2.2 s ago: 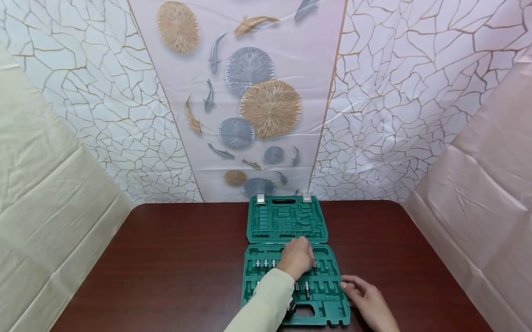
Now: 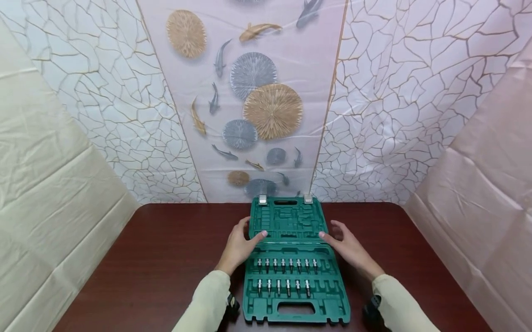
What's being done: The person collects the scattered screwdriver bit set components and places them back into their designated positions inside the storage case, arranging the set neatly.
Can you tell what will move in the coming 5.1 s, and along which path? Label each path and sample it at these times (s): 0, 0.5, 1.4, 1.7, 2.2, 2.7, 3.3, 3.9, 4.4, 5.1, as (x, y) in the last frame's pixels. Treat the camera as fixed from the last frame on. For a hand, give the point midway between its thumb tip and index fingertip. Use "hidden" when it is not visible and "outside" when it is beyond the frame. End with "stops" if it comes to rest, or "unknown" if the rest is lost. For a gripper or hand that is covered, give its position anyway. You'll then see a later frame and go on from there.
green plastic tool case: (292, 256) (293, 257) (292, 257) (292, 257) (292, 255) (292, 252) (291, 247) (290, 243) (288, 241) (289, 247)
left hand: (264, 222) (258, 217) (257, 223) (257, 223) (256, 220) (256, 217) (254, 214) (253, 213) (252, 214) (253, 218)
right hand: (330, 226) (330, 214) (329, 220) (328, 221) (330, 216) (330, 213) (330, 211) (331, 210) (331, 212) (335, 218)

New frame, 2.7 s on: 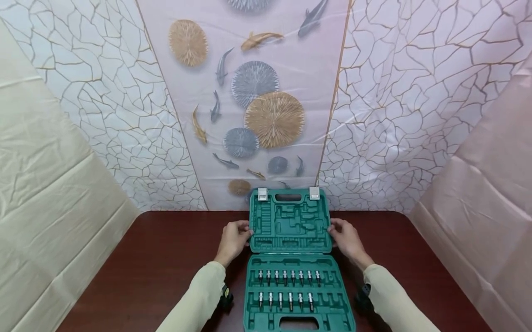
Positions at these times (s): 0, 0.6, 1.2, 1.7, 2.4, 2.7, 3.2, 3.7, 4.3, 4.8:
green plastic tool case: (294, 261) (293, 257) (292, 252) (290, 250) (291, 257) (291, 260) (290, 264) stops
left hand: (257, 225) (256, 222) (254, 221) (253, 222) (254, 226) (251, 232) (247, 244) (248, 244) (251, 255) (255, 257)
right hand: (333, 222) (333, 219) (334, 218) (333, 220) (338, 227) (338, 231) (332, 247) (334, 243) (334, 248) (343, 257)

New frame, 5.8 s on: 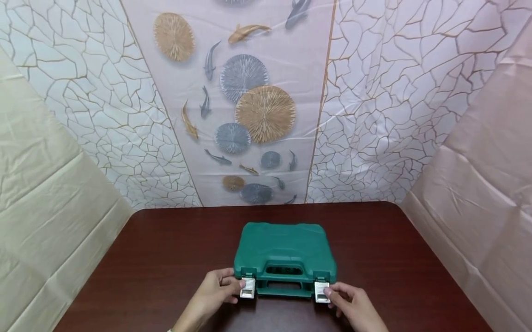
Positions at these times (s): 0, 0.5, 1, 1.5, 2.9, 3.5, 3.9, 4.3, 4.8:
left hand: (248, 275) (245, 283) (245, 286) (247, 289) (257, 298) (261, 297) (256, 294) (255, 291) (263, 282)
right hand: (328, 289) (329, 302) (329, 306) (329, 307) (324, 309) (324, 310) (329, 301) (327, 297) (321, 287)

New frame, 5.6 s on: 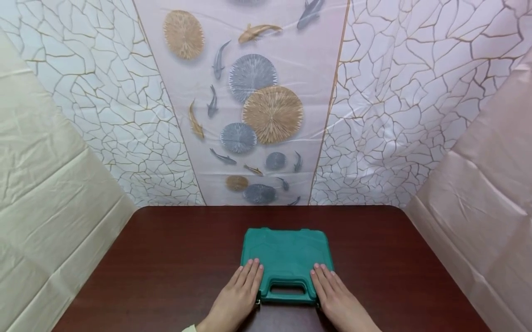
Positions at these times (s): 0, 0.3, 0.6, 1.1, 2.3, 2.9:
left hand: (264, 276) (264, 276) (264, 277) (268, 284) (267, 284) (265, 288)

